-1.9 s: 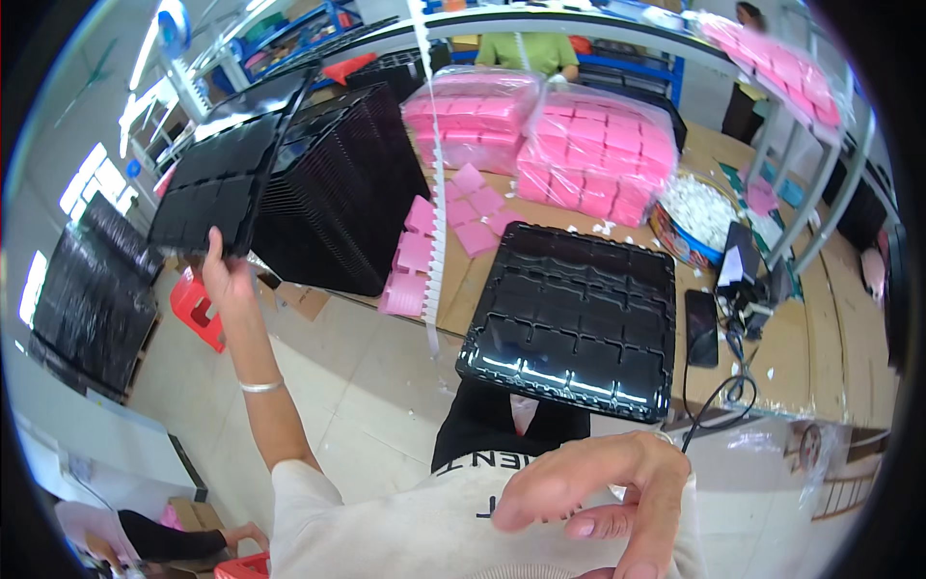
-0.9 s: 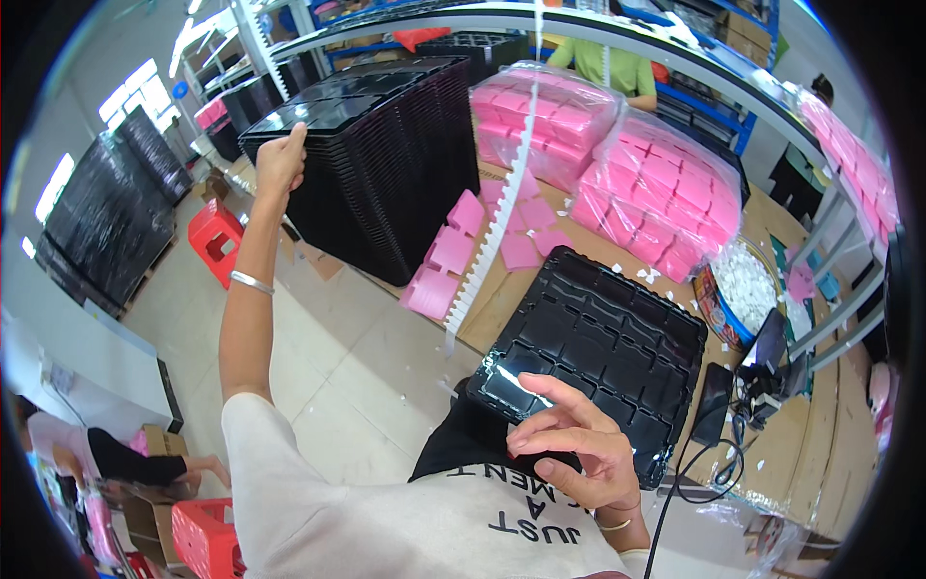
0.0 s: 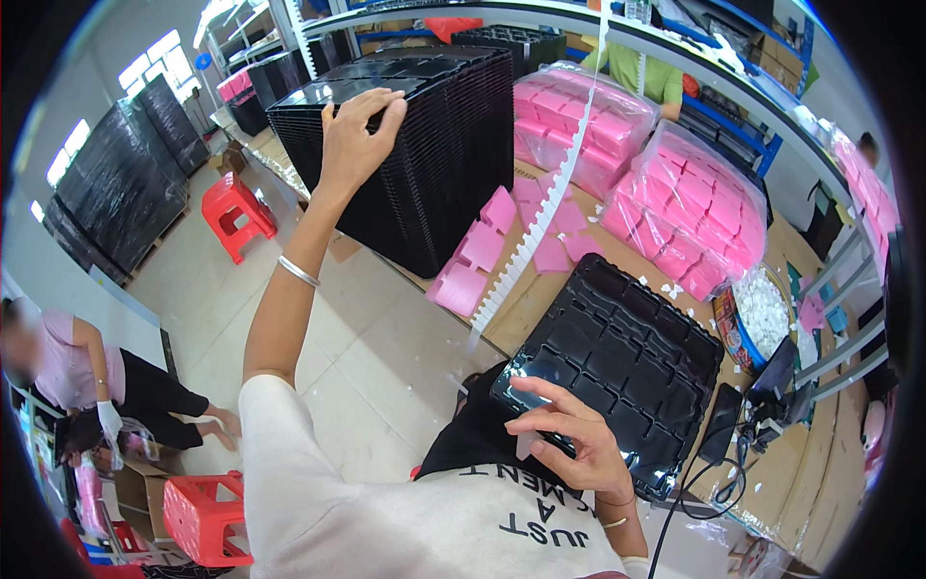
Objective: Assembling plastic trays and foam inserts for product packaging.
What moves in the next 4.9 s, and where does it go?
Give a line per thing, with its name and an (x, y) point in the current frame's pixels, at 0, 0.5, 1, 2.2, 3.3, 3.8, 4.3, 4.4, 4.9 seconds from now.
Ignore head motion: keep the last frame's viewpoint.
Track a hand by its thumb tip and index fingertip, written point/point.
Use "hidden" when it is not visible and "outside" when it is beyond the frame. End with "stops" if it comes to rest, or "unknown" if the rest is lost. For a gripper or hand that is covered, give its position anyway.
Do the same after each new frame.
black plastic tray: (391, 75) (397, 76) (399, 76) (408, 67) (396, 71) (403, 71) (412, 69) (411, 69) (398, 76)
left hand: (398, 104)/(399, 97) (385, 107)/(394, 96) (366, 109)/(374, 102) (321, 114)/(356, 97) (357, 107)/(359, 103) (368, 106)/(380, 93) (374, 101)/(386, 92) (385, 97)/(396, 87) (375, 100)/(394, 93)
right hand: (536, 447)/(514, 427) (529, 458)/(506, 437) (516, 451)/(495, 434) (510, 441)/(494, 428) (505, 440)/(489, 425) (501, 441)/(485, 427) (496, 445)/(480, 431) (494, 446)/(479, 432) (496, 453)/(480, 439)

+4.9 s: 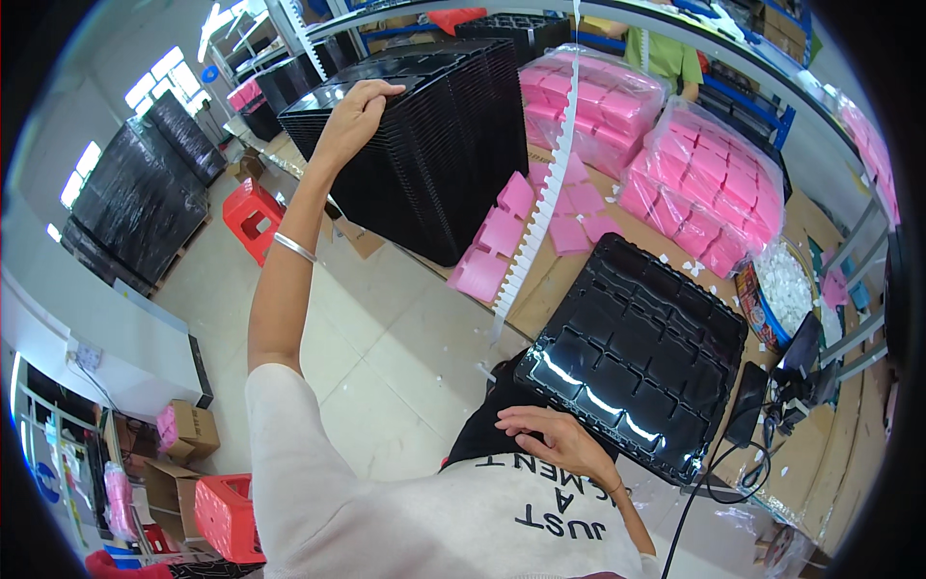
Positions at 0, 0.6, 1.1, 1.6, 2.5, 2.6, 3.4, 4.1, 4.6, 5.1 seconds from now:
black plastic tray: (398, 72) (384, 101) (384, 101) (384, 101) (384, 101) (384, 101) (384, 101) hidden hidden hidden
long white strip of adhesive tabs: (558, 171) (558, 171) (560, 274) (579, 302) (514, 233) (514, 231) (631, 219) (529, 232) (519, 298) (508, 283)
small white adhesive tab: hidden hidden hidden (595, 394) (612, 307) (614, 300) (617, 264) (561, 352) hidden hidden
left hand: (379, 97)/(397, 89) (507, 288)/(507, 266) (555, 336)/(564, 322) (586, 394)/(588, 387) (529, 344)/(527, 348) (525, 346)/(522, 349) (523, 377)/(518, 377) (524, 359)/(523, 358) (537, 375)/(538, 374) (483, 371)/(484, 384)
right hand: (519, 440)/(504, 425) (588, 390)/(574, 381) (570, 378)/(551, 390) (594, 413)/(576, 419) (625, 307)/(630, 304) (628, 298)/(631, 296) (624, 261)/(626, 256) (568, 347)/(570, 342) (551, 382)/(554, 379) (566, 367)/(570, 366)

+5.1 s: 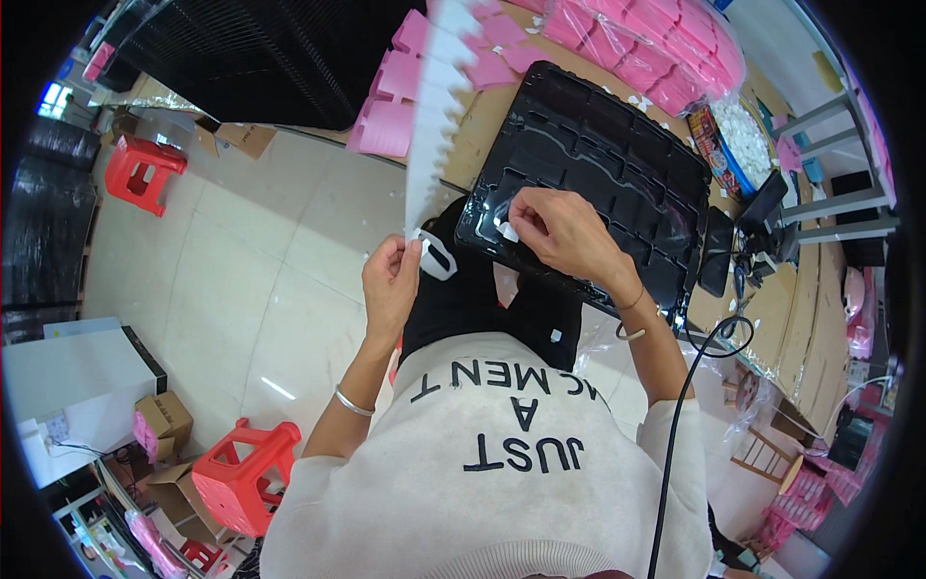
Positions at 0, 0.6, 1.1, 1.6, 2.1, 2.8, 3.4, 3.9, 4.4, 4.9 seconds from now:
long white strip of adhesive tabs: (435, 116) (498, 113) (501, 125) (459, 121) (499, 125) (465, 137) (536, 151) (508, 118) (530, 151) (506, 123)
small white adhesive tab: (508, 230) (499, 228) (525, 276) (502, 227) (504, 227) (522, 270) hidden hidden hidden hidden
small white adhesive tab: hidden hidden hidden hidden hidden hidden (571, 277) (661, 314) (653, 301) hidden
left hand: (416, 240)/(422, 254) (472, 248)/(473, 249) (506, 250)/(505, 253) (452, 238)/(453, 244) (470, 233)/(467, 243) (496, 251)/(496, 248) (571, 278)/(569, 271) (554, 277)/(551, 283) (557, 315)/(553, 314) (579, 296)/(576, 300)
right hand: (519, 217)/(523, 216) (508, 218)/(514, 217) (532, 267)/(539, 263) (512, 217)/(514, 217) (515, 221)/(519, 217) (535, 267)/(540, 263) (579, 282)/(582, 274) (675, 308)/(677, 305) (663, 295)/(667, 292) (656, 320)/(663, 316)

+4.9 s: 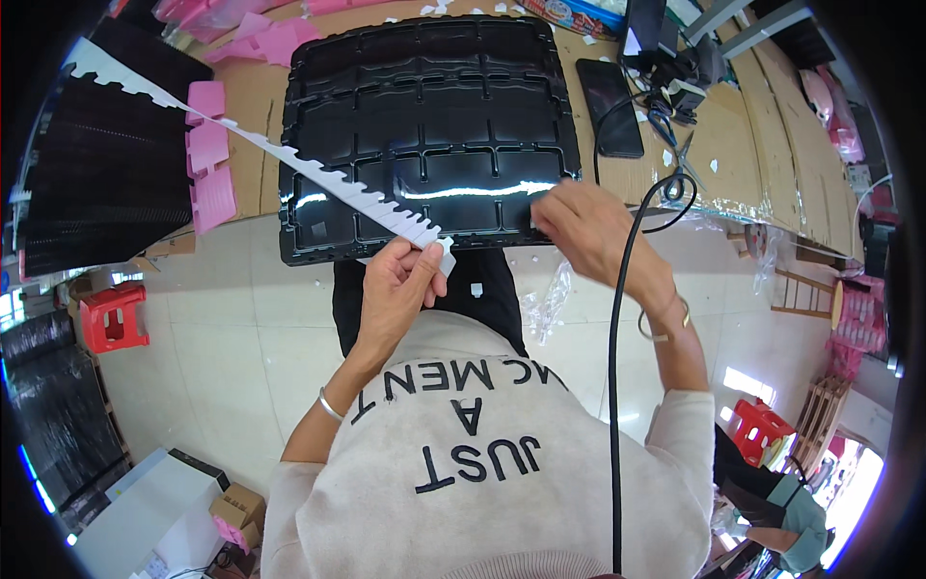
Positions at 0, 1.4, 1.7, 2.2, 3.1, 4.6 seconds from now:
long white strip of adhesive tabs: (260, 142) (320, 138) (300, 138) (346, 137) (126, 127) (139, 60)
small white adhesive tab: hidden (550, 213) (547, 260) hidden hidden hidden
small white adhesive tab: hidden hidden hidden (463, 240) (531, 45) (533, 51)
left hand: (438, 247)/(444, 250) (450, 234)/(453, 232) (449, 241)/(451, 238) (453, 247)/(456, 239) (252, 220)/(255, 227) (292, 103)/(299, 96)
right hand: (549, 227)/(554, 218) (556, 197)/(558, 195) (554, 245)/(557, 245) (470, 238)/(475, 226) (539, 33)/(538, 32) (535, 44)/(534, 37)

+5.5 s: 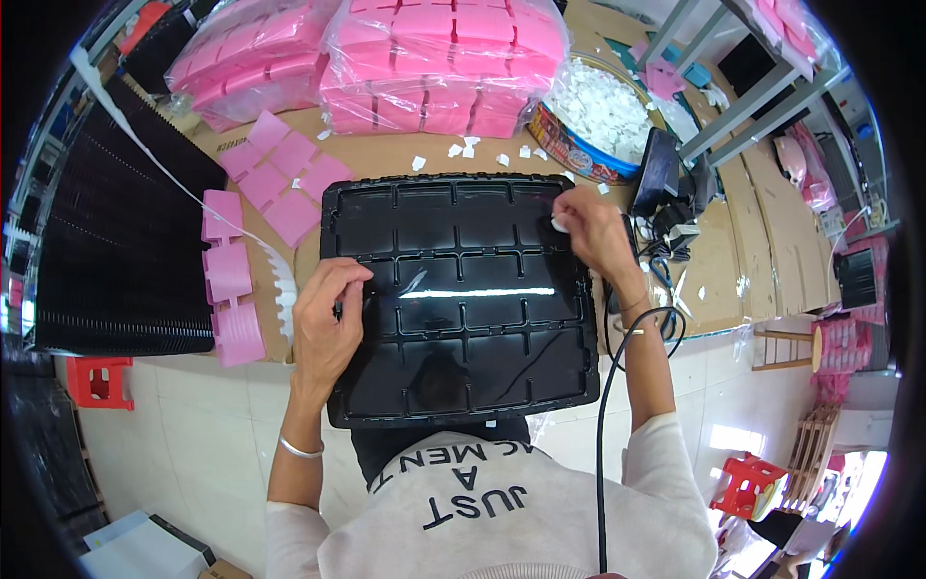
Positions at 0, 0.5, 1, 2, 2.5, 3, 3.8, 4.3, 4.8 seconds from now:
pink foam insert sheet: hidden hidden hidden hidden hidden hidden (438, 14) (442, 92) (465, 268)
small white adhesive tab: (560, 224) (541, 192) (541, 194) (540, 198) (561, 223) hidden hidden hidden hidden
left hand: (356, 279)/(365, 273) (434, 264)/(442, 257) (541, 224)/(554, 200) (524, 232)/(546, 213) (522, 225)/(534, 204) (518, 158)/(525, 136) (362, 46)/(352, 41) (327, 139)/(321, 128) (350, 339)/(333, 336)
right hand: (569, 215)/(566, 214) (545, 185)/(547, 179) (602, 128)/(601, 113) (544, 192)/(548, 189) (566, 220)/(571, 213) (612, 119)/(612, 94) (540, 31)/(541, 29) (576, 139)/(580, 130) (571, 332)/(574, 324)

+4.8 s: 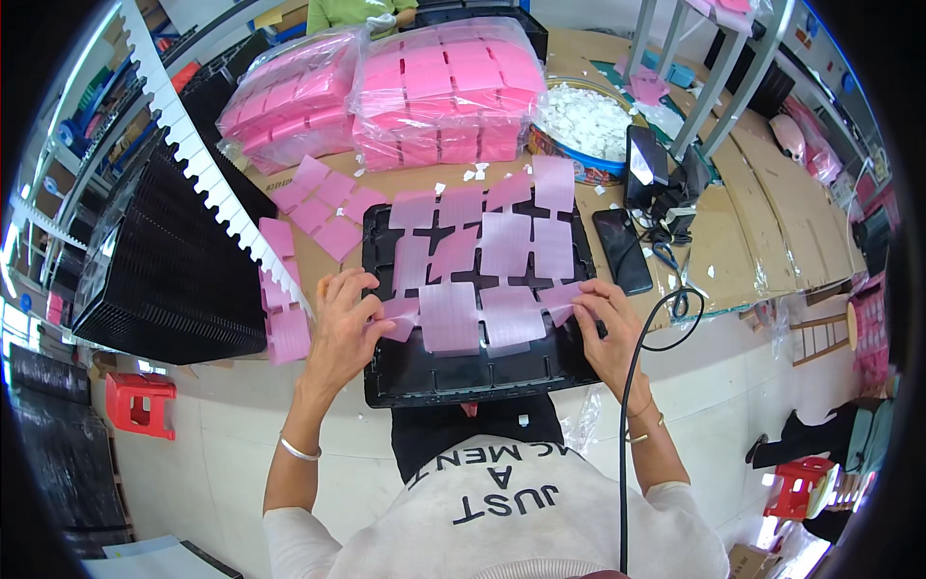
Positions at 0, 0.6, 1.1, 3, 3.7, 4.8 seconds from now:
pink foam insert sheet: (480, 258) (479, 281) (482, 283) (481, 292) stops
left hand: (389, 325)/(374, 320) (403, 352)/(387, 346) (396, 335)/(381, 332) (399, 213)/(371, 194) (366, 241)/(341, 218) (391, 373)/(362, 299)
right hand: (580, 308)/(581, 300) (593, 326)/(593, 317) (589, 339)/(588, 332) (547, 195)/(563, 171) (564, 243)/(583, 208) (601, 353)/(595, 279)

